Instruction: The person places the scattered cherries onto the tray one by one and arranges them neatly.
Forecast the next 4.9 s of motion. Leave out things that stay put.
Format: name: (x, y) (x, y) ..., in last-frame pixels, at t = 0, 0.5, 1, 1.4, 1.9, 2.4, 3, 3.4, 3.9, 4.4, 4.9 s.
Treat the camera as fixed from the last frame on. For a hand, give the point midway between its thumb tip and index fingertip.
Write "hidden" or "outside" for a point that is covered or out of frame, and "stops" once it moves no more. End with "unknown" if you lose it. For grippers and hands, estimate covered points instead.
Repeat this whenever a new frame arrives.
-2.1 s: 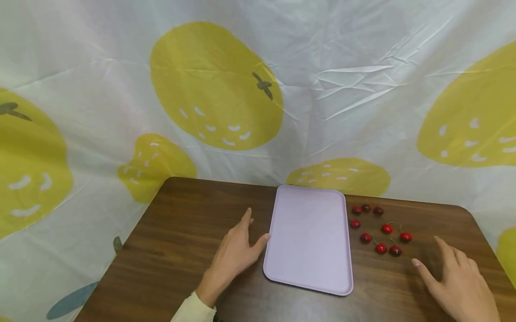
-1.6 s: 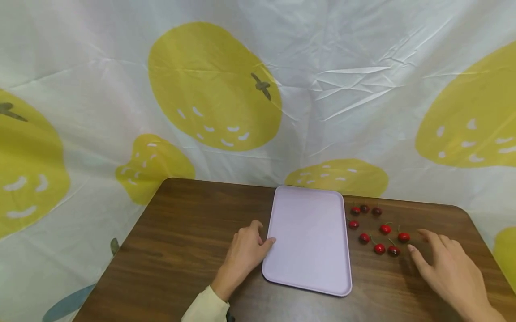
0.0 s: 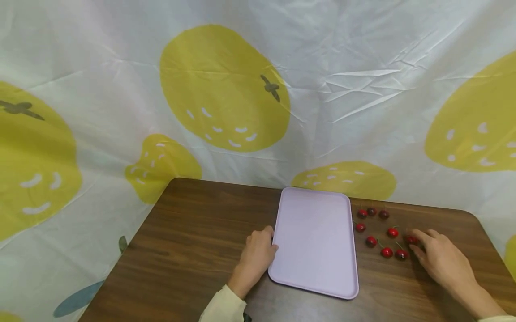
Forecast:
red cherry: (412, 240) (412, 237) (367, 225) (328, 218) (307, 213) (300, 208) stops
right hand: (403, 238) (401, 236) (361, 223) (326, 216) (307, 213) (301, 209) (299, 209) (299, 208) (304, 205) (330, 202) (360, 207)

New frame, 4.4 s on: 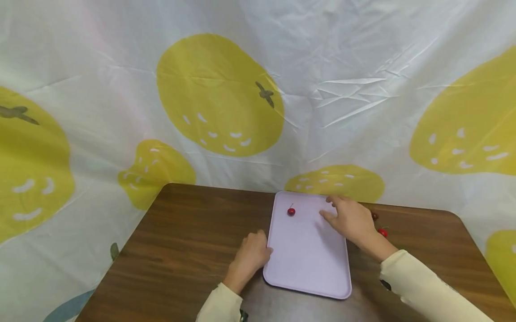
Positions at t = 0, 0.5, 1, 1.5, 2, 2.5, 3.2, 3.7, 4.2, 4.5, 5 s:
bright red cherry: (382, 233) (382, 233) (382, 233) (382, 233) (382, 232) (383, 232) (386, 227) (360, 215) (324, 209) (310, 212) (303, 211)
right hand: (322, 205) (351, 208) (377, 219) (376, 225) (375, 226) (375, 228) (379, 226) (355, 213) (322, 208) (310, 210) (302, 209)

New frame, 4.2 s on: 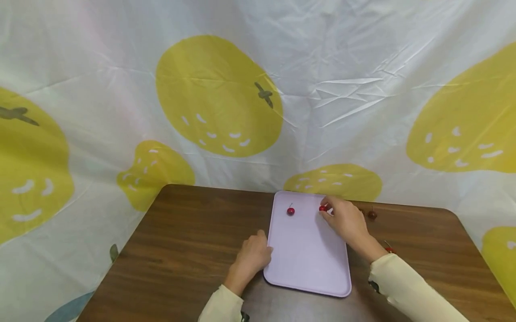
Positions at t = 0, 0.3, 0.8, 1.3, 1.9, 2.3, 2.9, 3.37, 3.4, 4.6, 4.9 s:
bright red cherry: (323, 208) (309, 211) (302, 210) stops
right hand: (321, 207) (309, 210) (301, 209) (300, 210) (300, 210) (301, 208) (332, 195) (362, 202) (363, 203) (367, 210) (360, 207)

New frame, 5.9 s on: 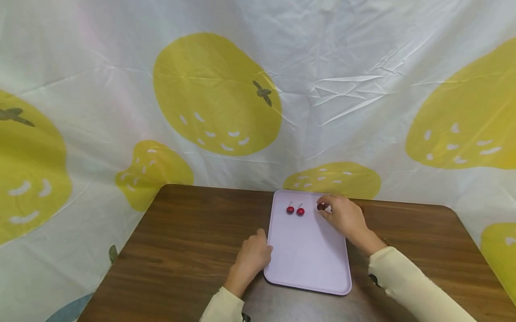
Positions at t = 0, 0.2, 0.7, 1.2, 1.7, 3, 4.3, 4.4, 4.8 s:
dark red cherry: (321, 207) (316, 208) (312, 212) stops
right hand: (318, 206) (314, 207) (310, 211) (309, 211) (308, 209) (353, 198) (355, 207) stops

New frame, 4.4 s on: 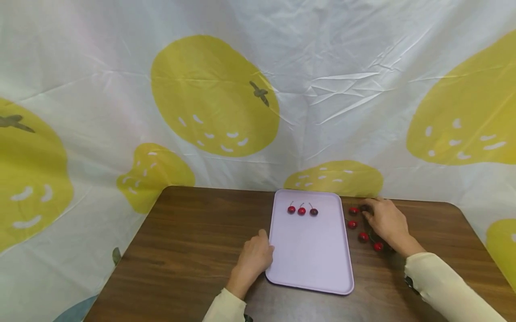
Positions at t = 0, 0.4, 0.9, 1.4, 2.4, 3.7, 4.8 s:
dark red cherry: (363, 208) (360, 204) (327, 207) (302, 214) (291, 223) stops
right hand: (358, 206) (354, 203) (324, 206) (300, 214) (291, 225) (307, 211) (349, 203)

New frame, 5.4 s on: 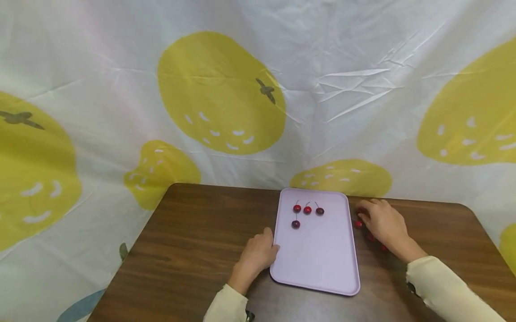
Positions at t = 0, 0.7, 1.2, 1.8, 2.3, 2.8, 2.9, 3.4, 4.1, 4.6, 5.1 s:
red cherry: (360, 210) (347, 209) (324, 219) (311, 224) stops
right hand: (355, 209) (342, 208) (322, 218) (309, 222) (307, 223) (305, 223) (305, 223) (307, 221) (341, 208) (354, 215) (355, 219)

